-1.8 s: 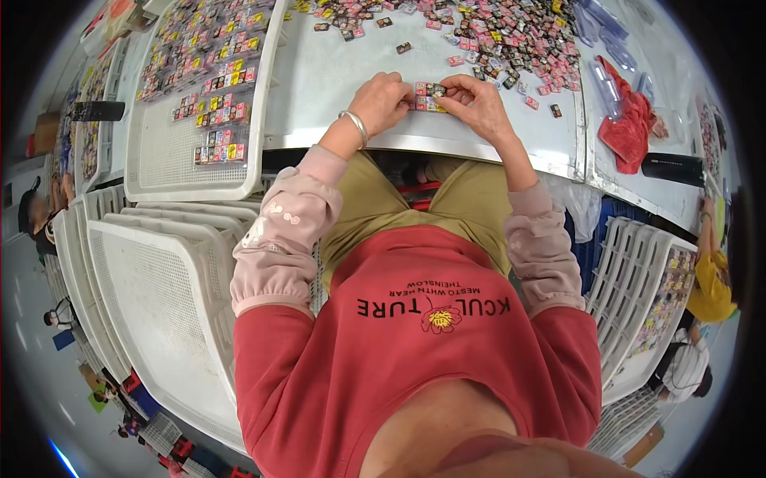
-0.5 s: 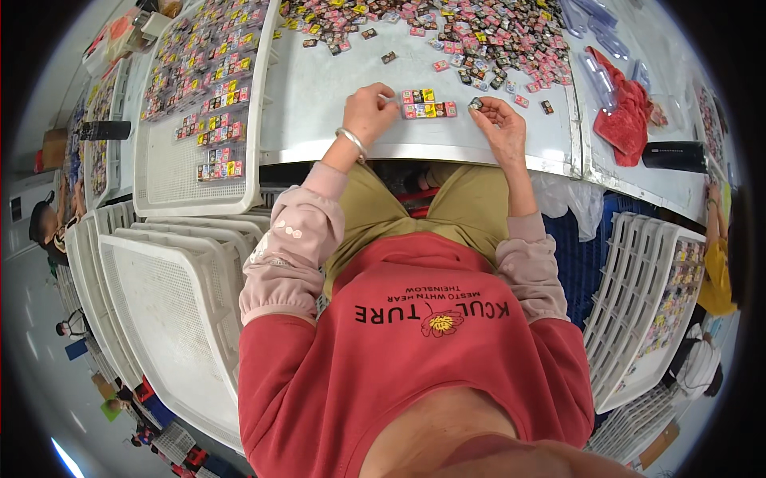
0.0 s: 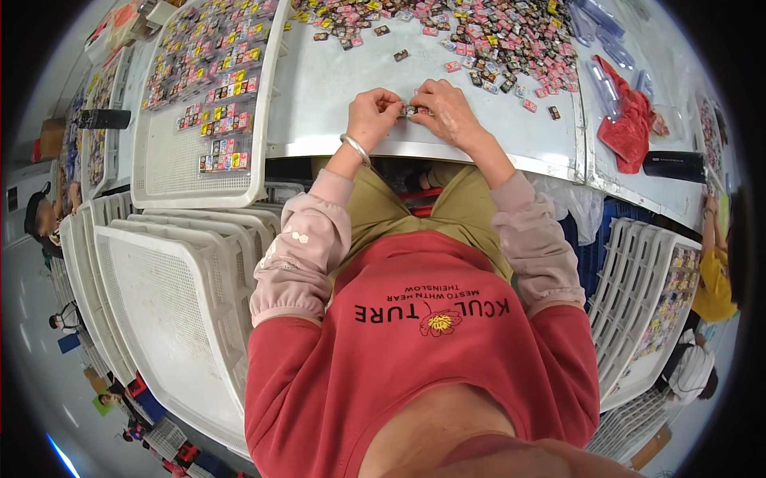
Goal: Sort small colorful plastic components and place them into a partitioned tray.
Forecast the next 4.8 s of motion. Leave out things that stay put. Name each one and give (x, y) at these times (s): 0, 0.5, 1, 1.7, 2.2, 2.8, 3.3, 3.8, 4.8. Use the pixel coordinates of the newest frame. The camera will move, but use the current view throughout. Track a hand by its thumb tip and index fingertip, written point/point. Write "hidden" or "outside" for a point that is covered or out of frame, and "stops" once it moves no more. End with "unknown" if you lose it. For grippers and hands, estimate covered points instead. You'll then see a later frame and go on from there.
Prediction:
clear partitioned blister tray: (421, 109) (433, 102) (432, 104) (435, 101) (401, 36) (188, 114) (188, 123) (191, 111) (191, 111)
left hand: (399, 106)/(400, 107) (403, 107)/(403, 104) (390, 113)/(388, 86) (420, 115)/(418, 77) (365, 27)/(373, 21) (166, 118)/(174, 118) (183, 126)/(188, 135) (168, 116)/(155, 132) (397, 107)/(400, 97)
right hand: (415, 118)/(414, 107) (422, 116)/(419, 114) (477, 97)/(470, 73) (460, 102)/(463, 103) (430, 41)/(430, 41) (416, 70)/(416, 64) (421, 99)/(419, 93) (558, 108)/(560, 98) (586, 92)/(585, 88)

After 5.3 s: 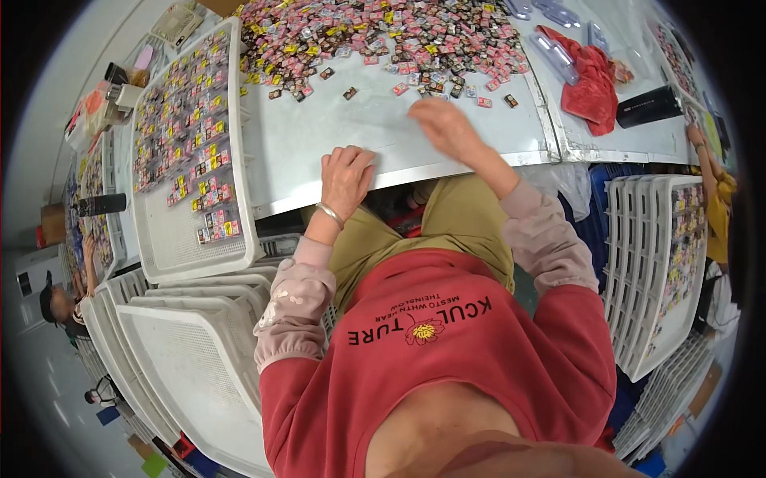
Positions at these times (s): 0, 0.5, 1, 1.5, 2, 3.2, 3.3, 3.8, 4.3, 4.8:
clear partitioned blister tray: (409, 118) (400, 132) (392, 142) (353, 149) stops
small pink plastic piece: (400, 88) (400, 88) (400, 88) (392, 80) (403, 103) (408, 125) stops
small black plastic piece: hidden hidden (427, 93) (427, 90) (454, 111) (416, 125) (416, 126) stops
small pale blue plastic piece: hidden hidden hidden hidden (448, 111) (427, 129) stops
left hand: (369, 170)/(373, 156) (393, 161)/(387, 149) (379, 158)/(376, 156) (395, 87)/(398, 80) (406, 106)/(406, 98) (412, 134)/(416, 119) (412, 136)/(415, 117) (426, 136)/(426, 113) (405, 137)/(401, 120) (318, 83)/(318, 77)
right hand: (423, 124)/(410, 117) (432, 126)/(424, 123) (438, 96)/(425, 83) (426, 98)/(425, 86) (453, 107)/(453, 102) (426, 135)/(422, 119) (456, 106)/(452, 87) (443, 131)/(433, 117) (456, 114)/(457, 112) (427, 44)/(427, 39)

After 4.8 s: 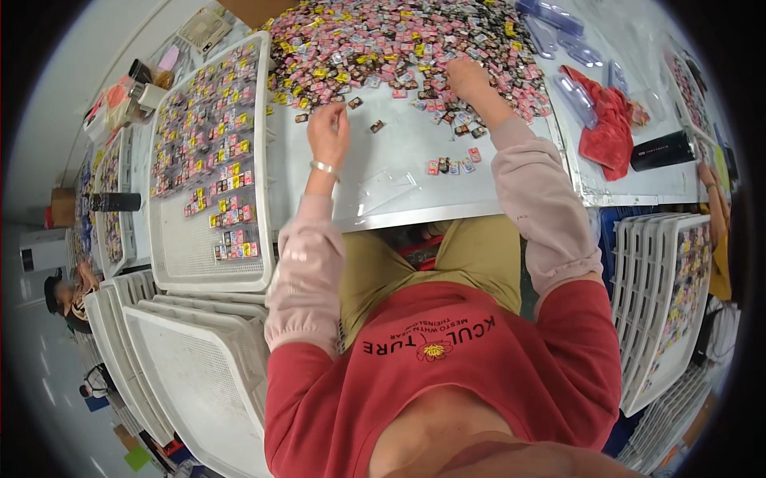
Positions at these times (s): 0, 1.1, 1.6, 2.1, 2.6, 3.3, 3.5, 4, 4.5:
small dark brown plastic piece: hidden hidden hidden (439, 108) (424, 156) (421, 166) hidden hidden hidden
left hand: (343, 111)/(344, 105) (432, 116)/(434, 105) (415, 175)/(409, 154) (378, 166)/(377, 150) (400, 159)/(402, 140) (431, 177)/(431, 156) (433, 175)/(429, 150) (441, 174)/(438, 156) (451, 178)/(442, 151)
right hand: (452, 78)/(453, 72) (489, 153)/(489, 146) (455, 97)/(443, 86) (443, 114)/(444, 109) (439, 142)/(427, 128) (469, 172)/(460, 138) (469, 178)/(461, 144) (457, 173)/(455, 151) (474, 173)/(464, 149)

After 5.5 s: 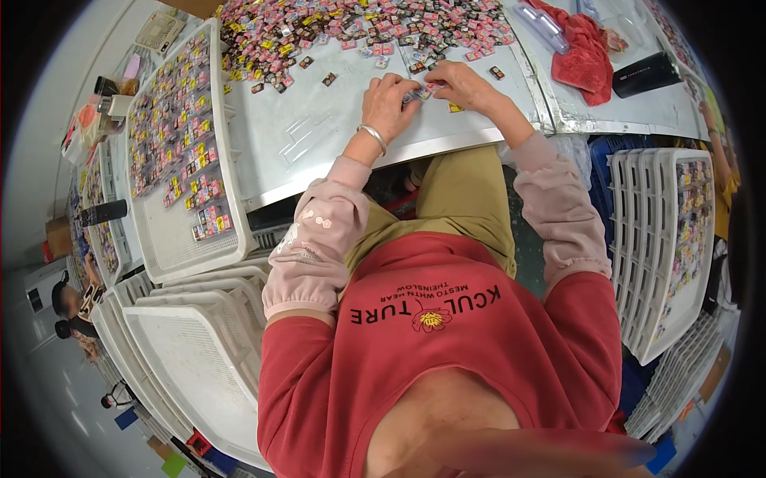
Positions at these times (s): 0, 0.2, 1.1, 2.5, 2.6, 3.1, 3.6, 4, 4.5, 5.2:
clear partitioned blister tray: (300, 137) (300, 137) (300, 137) (300, 137) (300, 137) (300, 137) (300, 137) (313, 127) (326, 117) (329, 120)
small pink plastic piece: (388, 112) (387, 113) (386, 106) hidden hidden hidden (309, 127) hidden hidden hidden
small black plastic piece: (406, 99) (395, 104) (395, 102) (361, 105) (323, 120) (313, 131) (313, 121) (327, 112) (327, 113) (328, 120)
small pale blue plastic piece: (414, 96) (404, 98) (404, 95) (369, 102) (329, 117) (322, 129) (321, 118) (325, 126) (336, 112) (337, 117)
small pink plastic piece: (431, 88) (425, 90) (415, 91) hidden hidden hidden (331, 115) (346, 114) stops
small yellow plastic piece: (455, 108) (455, 108) hidden hidden hidden hidden hidden (357, 108) stops
small dark brown plastic piece: hidden (382, 117) (377, 112) hidden hidden (301, 137) (295, 133) hidden hidden hidden
left hand: (414, 105)/(415, 86) (402, 118)/(394, 87) (393, 122)/(382, 96) (357, 113)/(355, 104) (324, 128)/(320, 121) (314, 137)/(308, 127) (310, 137)/(300, 124) (319, 131)/(315, 121) (325, 115)/(327, 105) (337, 126)/(325, 105)
right hand: (438, 93)/(429, 77) (441, 95)/(430, 78) (419, 98)/(416, 82) (380, 104)/(367, 90) (342, 115)/(329, 106) (331, 129)/(323, 122) (343, 110)/(335, 110) (360, 99)/(347, 96) (350, 111)/(347, 101) (383, 73)/(378, 68)

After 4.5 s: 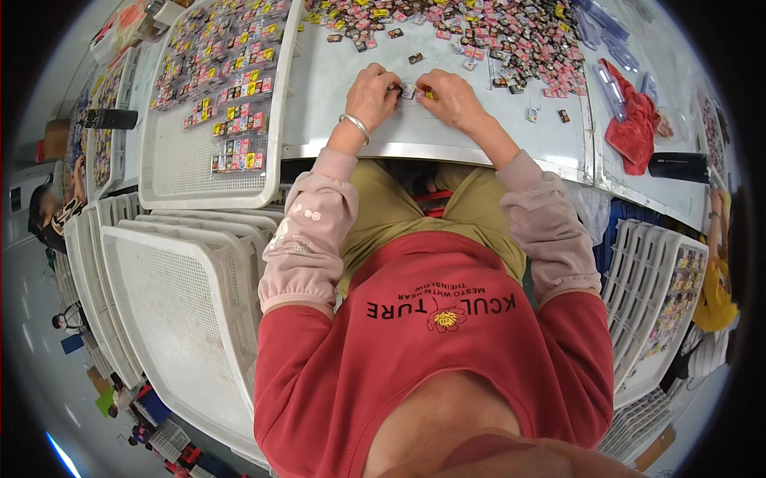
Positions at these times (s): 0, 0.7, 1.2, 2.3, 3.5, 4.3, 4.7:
small black plastic piece: (396, 90) (398, 97) hidden (413, 101) (415, 97) (402, 102) (401, 99)
small yellow plastic piece: (429, 93) (433, 97) (432, 97) (433, 95) (436, 65) (430, 98) hidden
left hand: (393, 91)/(399, 83) (404, 106)/(401, 82) (415, 114)/(415, 94) (425, 111)/(424, 91) (433, 67)/(427, 62) (398, 111)/(401, 101) (396, 103)/(395, 93)
right hand: (421, 96)/(421, 87) (468, 75)/(465, 69) (439, 93)/(433, 88) (443, 98)/(440, 94) (444, 58)/(437, 59) (432, 103)/(424, 95) (445, 109)/(435, 101)

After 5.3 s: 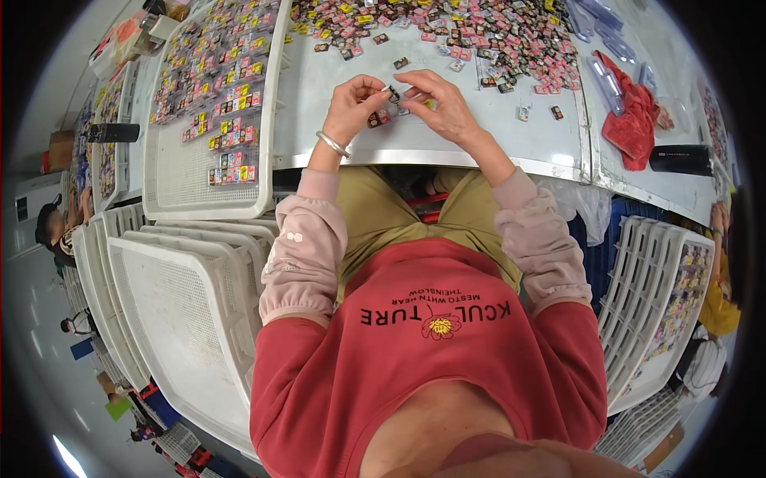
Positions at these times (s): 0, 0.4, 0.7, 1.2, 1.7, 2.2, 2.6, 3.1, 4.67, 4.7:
small black plastic piece: (393, 94) (400, 97) (403, 99) (402, 99) (411, 85) (417, 92) (415, 109) (369, 71) (399, 104) (399, 104)
small yellow plastic piece: hidden hidden hidden hidden hidden hidden hidden (410, 104) (429, 107) (429, 107)
left hand: (387, 93)/(385, 88) (394, 93)/(396, 88) (396, 85)/(397, 83) (391, 86)/(396, 85) (399, 87)/(405, 82) (406, 98)/(412, 85) (404, 115)/(413, 101) (364, 81)/(365, 64) (404, 125)/(401, 95) (404, 125)/(400, 95)
right hand: (411, 98)/(401, 80) (405, 99)/(397, 93) (412, 105)/(402, 86) (422, 110)/(404, 86) (416, 82)/(410, 76) (436, 73)/(422, 77) (434, 102)/(429, 103) (392, 73)/(384, 80) (437, 102)/(423, 93) (435, 102)/(422, 94)

